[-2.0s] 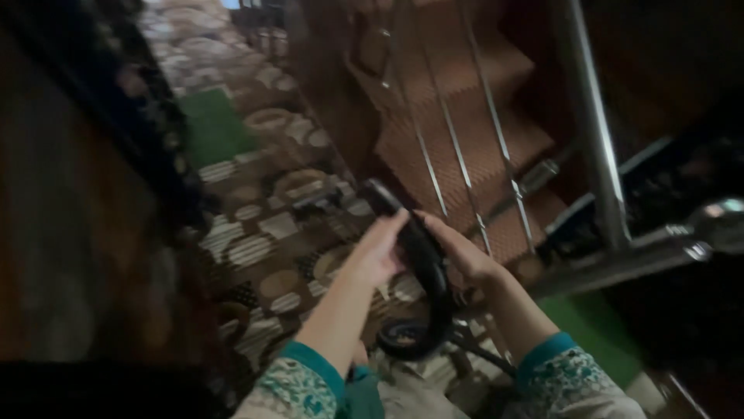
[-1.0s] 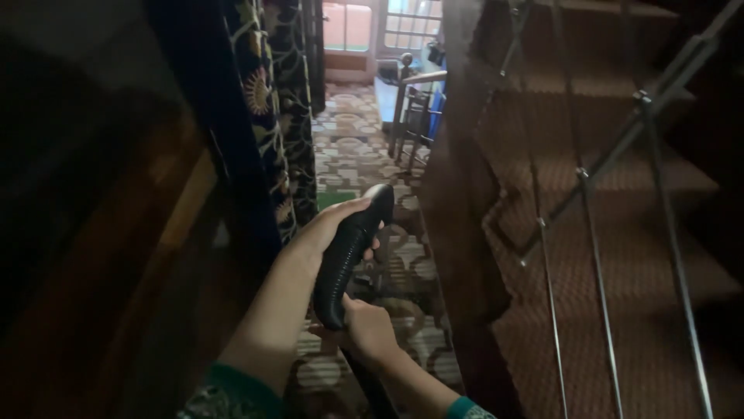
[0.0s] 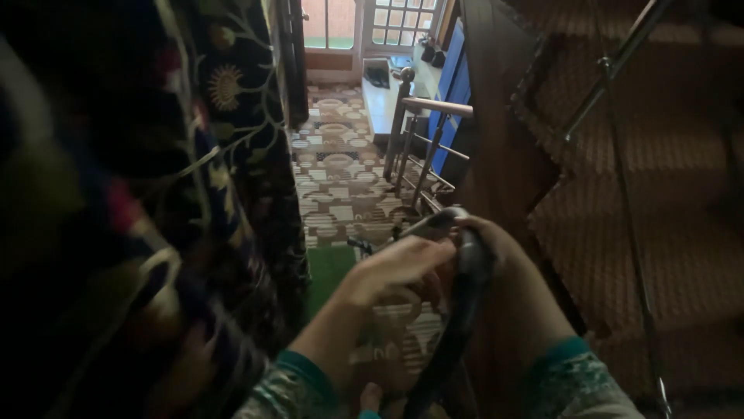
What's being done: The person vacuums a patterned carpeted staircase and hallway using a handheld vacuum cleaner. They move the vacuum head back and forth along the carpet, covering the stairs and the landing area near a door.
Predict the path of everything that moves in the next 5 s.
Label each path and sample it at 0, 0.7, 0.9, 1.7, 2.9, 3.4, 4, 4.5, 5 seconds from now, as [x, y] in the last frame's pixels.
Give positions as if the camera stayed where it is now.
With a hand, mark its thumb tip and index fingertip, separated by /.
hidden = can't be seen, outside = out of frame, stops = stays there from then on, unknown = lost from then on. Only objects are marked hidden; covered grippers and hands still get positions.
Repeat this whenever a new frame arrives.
vacuum cleaner wand with black hose: [467, 239] [465, 170] [462, 170] [466, 181] [453, 186] [396, 196] [425, 223] [482, 271] [604, 379]
left hand: [455, 249]/[452, 277] [372, 155]/[378, 155] [374, 159]/[378, 160] [383, 167]/[387, 170] [371, 160]/[375, 164] [338, 178]/[339, 180] [358, 204]/[361, 203] [389, 233]/[392, 233] [436, 285]/[438, 280]
right hand: [458, 215]/[455, 228] [453, 171]/[458, 180] [457, 165]/[458, 176] [460, 188]/[464, 195] [455, 197]/[456, 199] [397, 206]/[405, 198] [431, 241]/[439, 227] [491, 298]/[502, 284] outside/[646, 396]

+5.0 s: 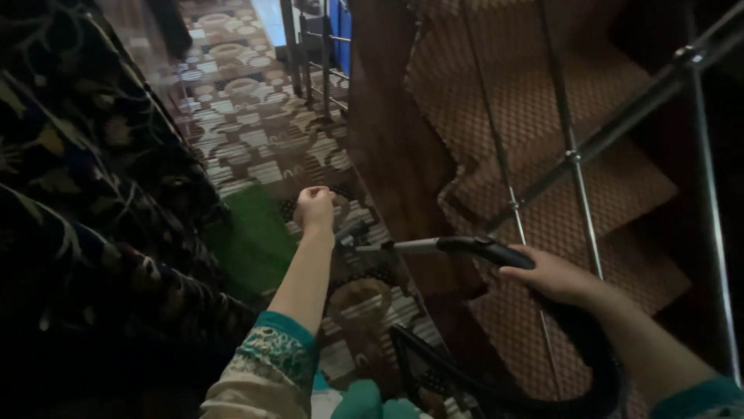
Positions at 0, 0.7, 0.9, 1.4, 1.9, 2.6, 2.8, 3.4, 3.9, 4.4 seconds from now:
vacuum cleaner wand with black hose: [474, 247] [401, 175] [364, 149] [350, 150] [429, 221] [441, 232] [405, 175] [300, 63] [266, 66] [250, 16]
left hand: [327, 196]/[329, 191] [315, 161]/[320, 161] [293, 140]/[299, 142] [286, 135]/[292, 137] [361, 176]/[366, 176] [361, 189]/[365, 189] [355, 169]/[359, 169] [303, 70]/[304, 81] [263, 70]/[266, 83] [245, 18]/[249, 21]
right hand: [498, 273]/[508, 254] [408, 197]/[417, 180] [369, 169]/[381, 159] [356, 169]/[369, 161] [441, 243]/[450, 228] [473, 264]/[475, 231] [415, 198]/[428, 180] [290, 67]/[302, 62] [249, 60]/[260, 60] [239, 13]/[247, 19]

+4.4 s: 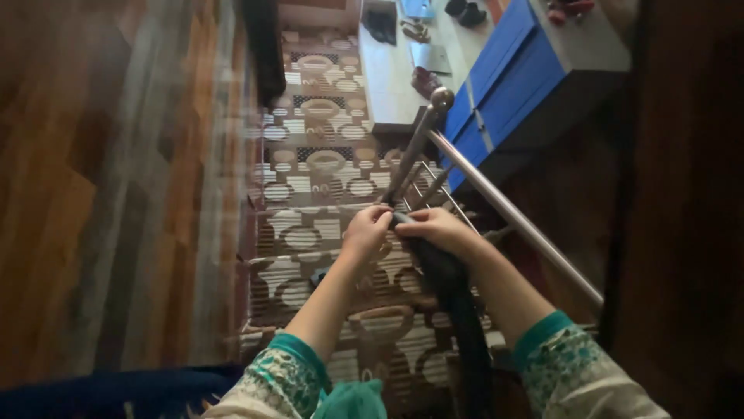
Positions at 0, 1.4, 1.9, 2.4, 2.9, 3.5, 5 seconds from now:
vacuum cleaner wand with black hose: [401, 220] [378, 230] [384, 231] [370, 249] [421, 253] [498, 251] [407, 253]
left hand: [389, 214]/[392, 209] [352, 251]/[347, 224] [372, 256]/[359, 233] [369, 268]/[351, 245] [424, 277]/[397, 234] [507, 272]/[484, 244] [384, 262]/[388, 252]
right hand: [393, 240]/[397, 231] [415, 259]/[402, 247] [436, 242]/[416, 222] [388, 254]/[395, 246] [427, 262]/[450, 261] [507, 258]/[536, 268] [417, 257]/[444, 265]

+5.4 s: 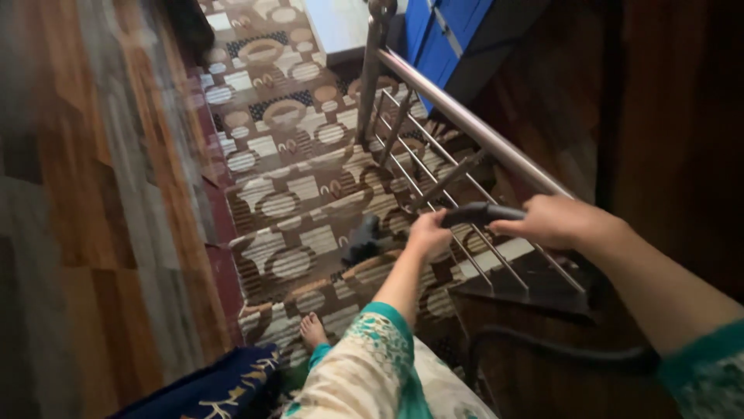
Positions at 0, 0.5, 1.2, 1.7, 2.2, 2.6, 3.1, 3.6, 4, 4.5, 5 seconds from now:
vacuum cleaner wand with black hose: [471, 214] [452, 189] [314, 134] [282, 115] [311, 101] [287, 88] [257, 69] [295, 106] [299, 106] [356, 136] [427, 106]
left hand: [453, 232]/[449, 213] [366, 187]/[370, 181] [228, 118]/[230, 109] [269, 75]/[265, 53] [315, 123]/[325, 100] [294, 112]/[303, 91] [270, 99]/[274, 79] [281, 140]/[286, 124] [293, 137]/[288, 129] [346, 167]/[348, 151] [426, 131]/[418, 127]
right hand: [483, 234]/[527, 234] [475, 198]/[511, 215] [330, 170]/[360, 170] [305, 125]/[318, 111] [297, 108]/[316, 100] [271, 94]/[293, 88] [228, 63]/[246, 61] [314, 91]/[306, 84] [308, 92]/[312, 92] [361, 113]/[367, 109] [443, 98]/[449, 95]

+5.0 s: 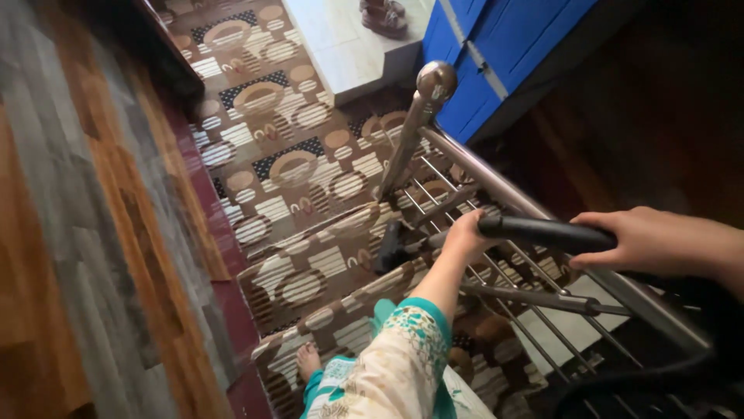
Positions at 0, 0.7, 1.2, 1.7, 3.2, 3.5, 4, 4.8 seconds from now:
vacuum cleaner wand with black hose: [517, 229] [387, 218] [429, 225] [506, 209] [400, 90] [391, 90] [390, 98] [389, 160]
left hand: [505, 238]/[491, 229] [361, 234]/[365, 212] [418, 237]/[406, 219] [497, 217]/[482, 202] [319, 92]/[319, 83] [345, 85]/[348, 81] [327, 97]/[331, 94] [324, 135]/[328, 134]
right hand: [573, 265]/[568, 245] [433, 246]/[420, 216] [476, 260]/[470, 236] [562, 251]/[561, 237] [408, 120]/[431, 126] [392, 120]/[411, 118] [393, 128]/[413, 123] [401, 204]/[415, 173]

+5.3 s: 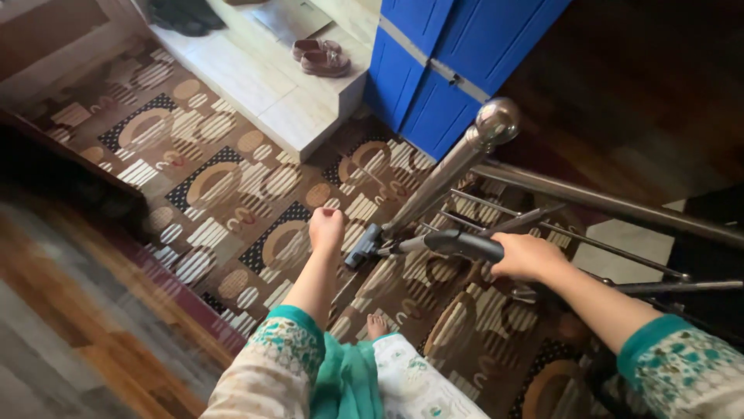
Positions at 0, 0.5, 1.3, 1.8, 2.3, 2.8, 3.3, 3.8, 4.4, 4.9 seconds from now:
vacuum cleaner wand with black hose: [448, 242] [397, 216] [380, 233] [439, 257] [375, 225] [276, 252] [306, 260] [404, 266] [525, 297] [585, 271]
left hand: [337, 214]/[336, 213] [279, 221]/[278, 221] [255, 236]/[257, 234] [295, 223]/[296, 221] [266, 240]/[264, 236] [249, 275]/[247, 269] [237, 315]/[238, 310] [269, 301]/[274, 290] [491, 308]/[525, 258] [557, 274]/[584, 255]
right hand: [492, 277]/[489, 246] [436, 248]/[439, 223] [426, 269]/[432, 254] [494, 288]/[496, 271] [420, 247]/[423, 228] [313, 280]/[316, 258] [346, 286]/[351, 272] [466, 277]/[463, 269] [536, 306]/[546, 273] [633, 405]/[700, 408]

